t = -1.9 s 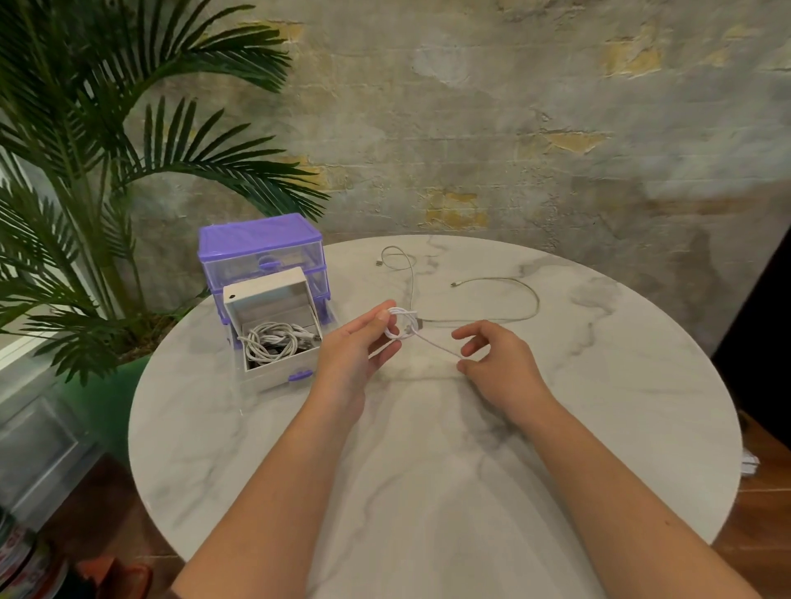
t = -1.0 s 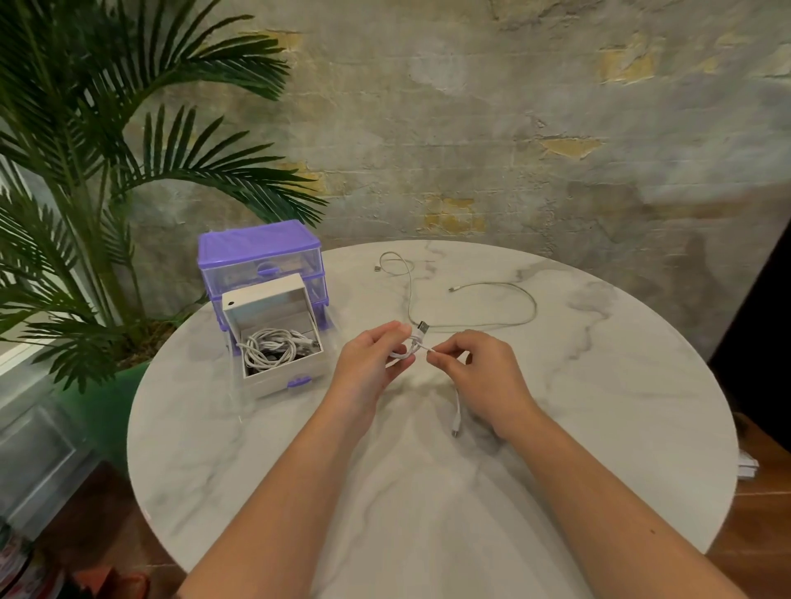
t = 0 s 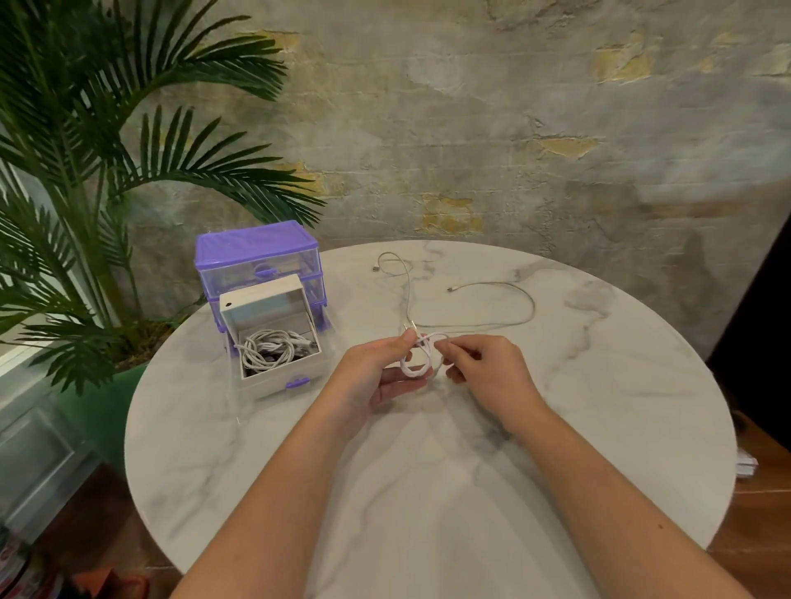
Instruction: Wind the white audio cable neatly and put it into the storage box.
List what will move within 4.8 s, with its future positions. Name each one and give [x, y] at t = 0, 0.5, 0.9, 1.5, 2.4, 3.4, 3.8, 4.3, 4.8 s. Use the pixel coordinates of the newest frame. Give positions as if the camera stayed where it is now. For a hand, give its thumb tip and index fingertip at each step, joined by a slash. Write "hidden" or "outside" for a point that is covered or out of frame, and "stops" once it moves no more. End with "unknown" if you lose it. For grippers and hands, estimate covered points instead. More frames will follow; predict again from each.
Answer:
white cable: [419, 354] [425, 353] [426, 348] [396, 341] [407, 343] [421, 343] [426, 342] [423, 340] [417, 372]
left hand: [417, 332]/[430, 343] [422, 333]/[433, 342] [420, 330]/[433, 337] [387, 318]/[398, 331] [396, 331]/[406, 327] [409, 342]/[418, 335] [413, 344]/[423, 334] [414, 344]/[424, 335] [436, 338]/[442, 353]
right hand: [441, 343]/[434, 349] [444, 334]/[428, 334] [419, 353]/[409, 335] [418, 408]/[402, 371] [429, 356]/[430, 362] [447, 343]/[443, 345] [446, 335]/[433, 333] [437, 336]/[425, 330] [424, 363]/[430, 344]

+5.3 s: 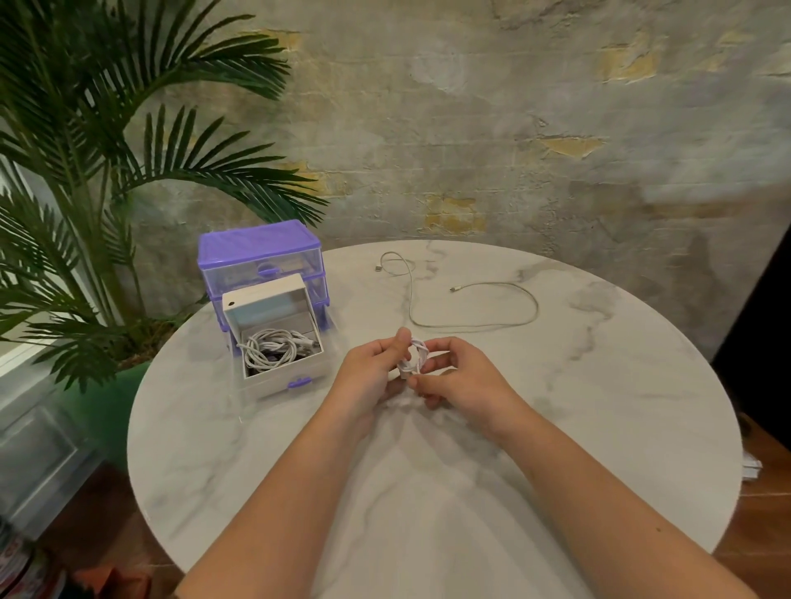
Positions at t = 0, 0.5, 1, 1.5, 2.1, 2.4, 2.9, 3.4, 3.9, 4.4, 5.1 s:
white cable: [414, 359] [423, 363] [417, 352] [407, 335] [312, 322] [295, 313] [295, 322] [302, 326] [299, 327] hidden hidden
left hand: [412, 329]/[422, 353] [426, 343]/[426, 354] [417, 329]/[424, 351] [398, 315]/[406, 331] [279, 305]/[288, 314] [269, 348]/[253, 322] [269, 351]/[255, 325] [266, 348]/[244, 322] stops
right hand: [407, 382]/[415, 355] [423, 366]/[425, 355] [414, 368]/[422, 356] [406, 347]/[414, 338] [310, 337]/[323, 329] [289, 323]/[301, 316] [291, 321]/[302, 319] [296, 328]/[305, 334] [299, 318]/[316, 343] [284, 321]/[279, 312] [305, 316]/[304, 314]

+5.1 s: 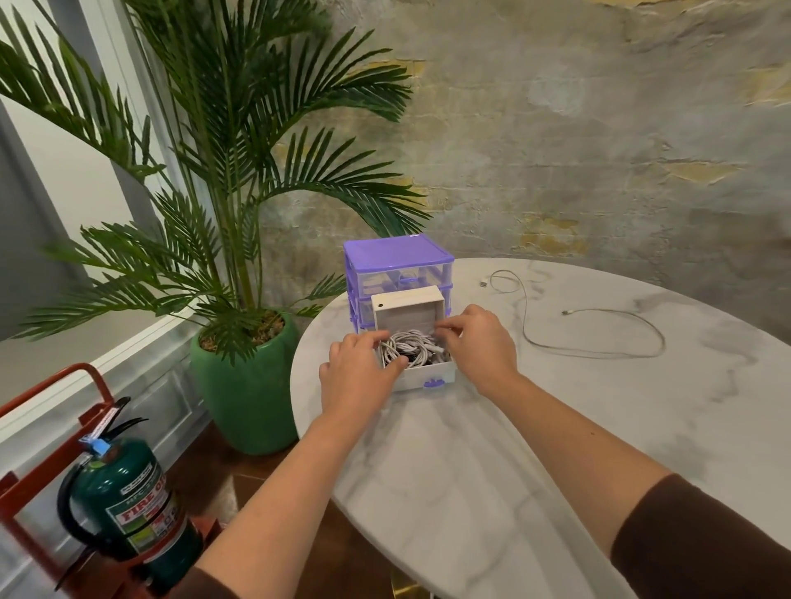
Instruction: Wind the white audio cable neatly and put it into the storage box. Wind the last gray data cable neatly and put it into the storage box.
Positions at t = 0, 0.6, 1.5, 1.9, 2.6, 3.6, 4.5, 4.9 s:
gray data cable: [581, 352] [552, 347] [623, 345] [623, 287] [636, 297] [554, 394] [659, 379] [538, 354]
left hand: [404, 351]/[386, 327] [523, 331]/[524, 334] [557, 303]/[544, 313] [632, 274]/[626, 307] [536, 310]/[539, 336] [545, 307]/[559, 321] [515, 289]/[537, 290] [553, 325]/[575, 338]
right hand: [440, 324]/[436, 322] [559, 341]/[555, 333] [706, 356]/[704, 377] [665, 297]/[646, 305] [707, 314]/[681, 311] [564, 312]/[554, 322] [536, 371]/[584, 398] [588, 336]/[585, 359]

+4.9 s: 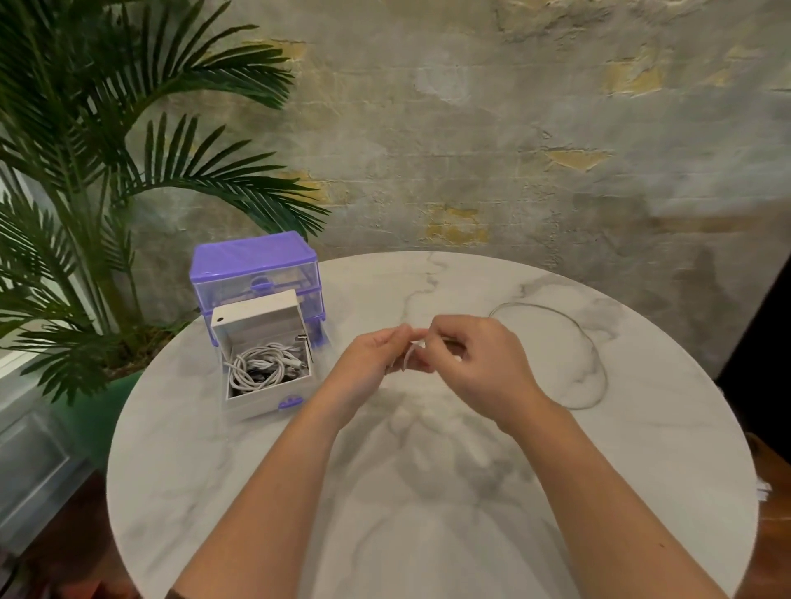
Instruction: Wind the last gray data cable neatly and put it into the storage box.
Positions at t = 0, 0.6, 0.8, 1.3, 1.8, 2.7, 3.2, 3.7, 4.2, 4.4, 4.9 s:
gray data cable: [413, 353] [412, 325] [404, 332] [394, 353] [420, 354] [367, 332] [405, 368] [401, 337] [397, 331] [399, 334] [407, 340]
left hand: [409, 323]/[435, 335] [386, 312]/[403, 320] [375, 313]/[400, 310] [369, 301]/[394, 301] [419, 337]/[445, 363] [337, 297]/[354, 308] [408, 334]/[423, 361] [385, 309]/[367, 338] [373, 304]/[360, 334] [372, 306]/[360, 336] [390, 316]/[376, 344]
right hand: [429, 336]/[430, 361] [447, 317]/[433, 316] [422, 346]/[424, 368] [446, 375]/[440, 402] [443, 323]/[446, 338] [417, 377]/[428, 394] [437, 350]/[434, 367] [456, 315]/[444, 309] [437, 327]/[429, 338] [421, 351]/[413, 354] [412, 331]/[406, 348]

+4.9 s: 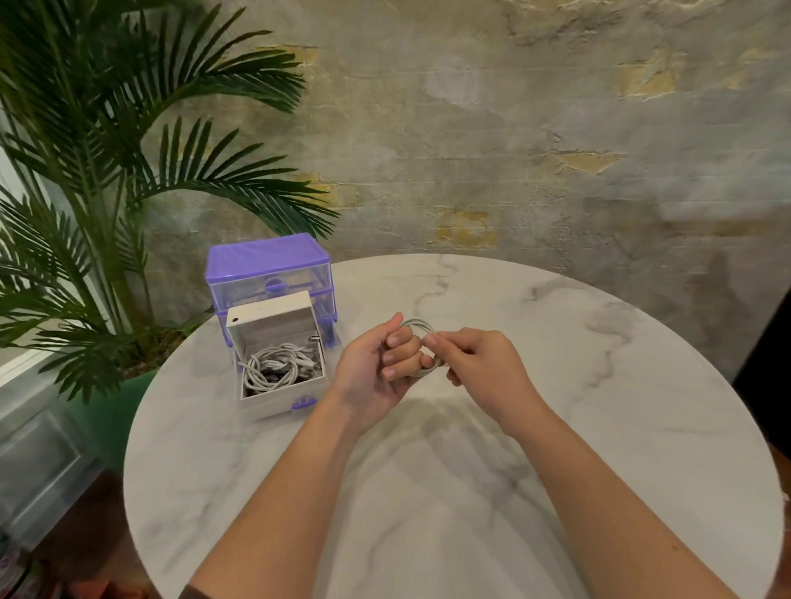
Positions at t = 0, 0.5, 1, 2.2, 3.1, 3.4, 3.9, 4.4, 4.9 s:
gray data cable: [421, 342] [425, 350] [427, 350] [438, 343] [457, 335] [458, 335] [451, 343] [412, 313] [420, 319]
left hand: [404, 317]/[391, 345] [415, 318]/[415, 351] [414, 318]/[406, 352] [437, 334]/[426, 311] [456, 365]/[460, 326] [453, 369]/[455, 328] [434, 336]/[447, 341] [396, 317]/[406, 313] [402, 319]/[412, 317]
right hand: [427, 332]/[420, 349] [436, 337]/[437, 354] [440, 342]/[431, 359] [451, 332]/[444, 352] [467, 325]/[456, 341] [468, 327]/[460, 341] [461, 323]/[456, 343] [484, 358]/[478, 341] [517, 328]/[506, 321]

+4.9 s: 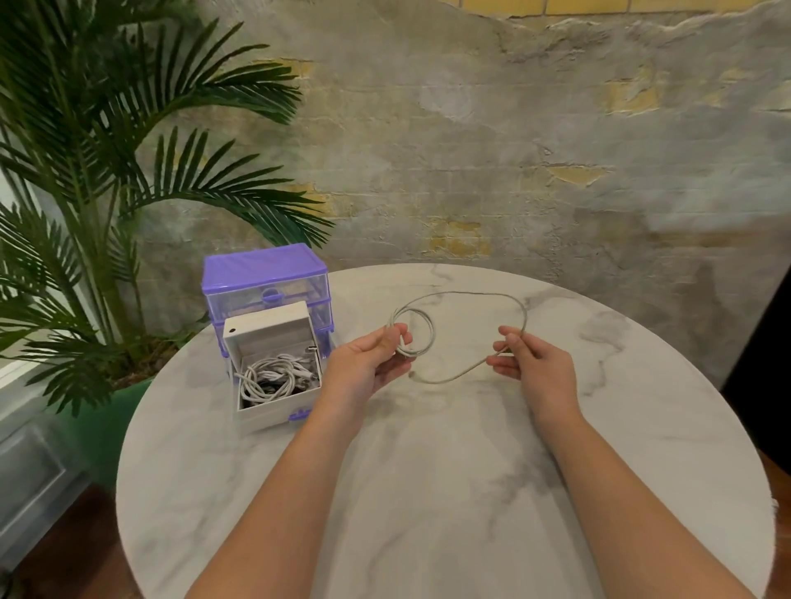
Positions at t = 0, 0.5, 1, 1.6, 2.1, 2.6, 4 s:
gray data cable: [417, 330] [427, 337] [420, 332] [434, 341] [419, 330] [365, 304] [430, 359]
left hand: [400, 330]/[409, 328] [411, 337]/[421, 331] [404, 334]/[411, 327] [423, 342]/[430, 338] [404, 331]/[405, 321] [351, 308]/[354, 299] [421, 333]/[434, 347]
right hand: [513, 337]/[501, 331] [545, 315]/[531, 307] [543, 315]/[530, 301] [459, 340]/[438, 338] [431, 387]/[431, 356] [496, 397]/[486, 388] [453, 336]/[444, 332]

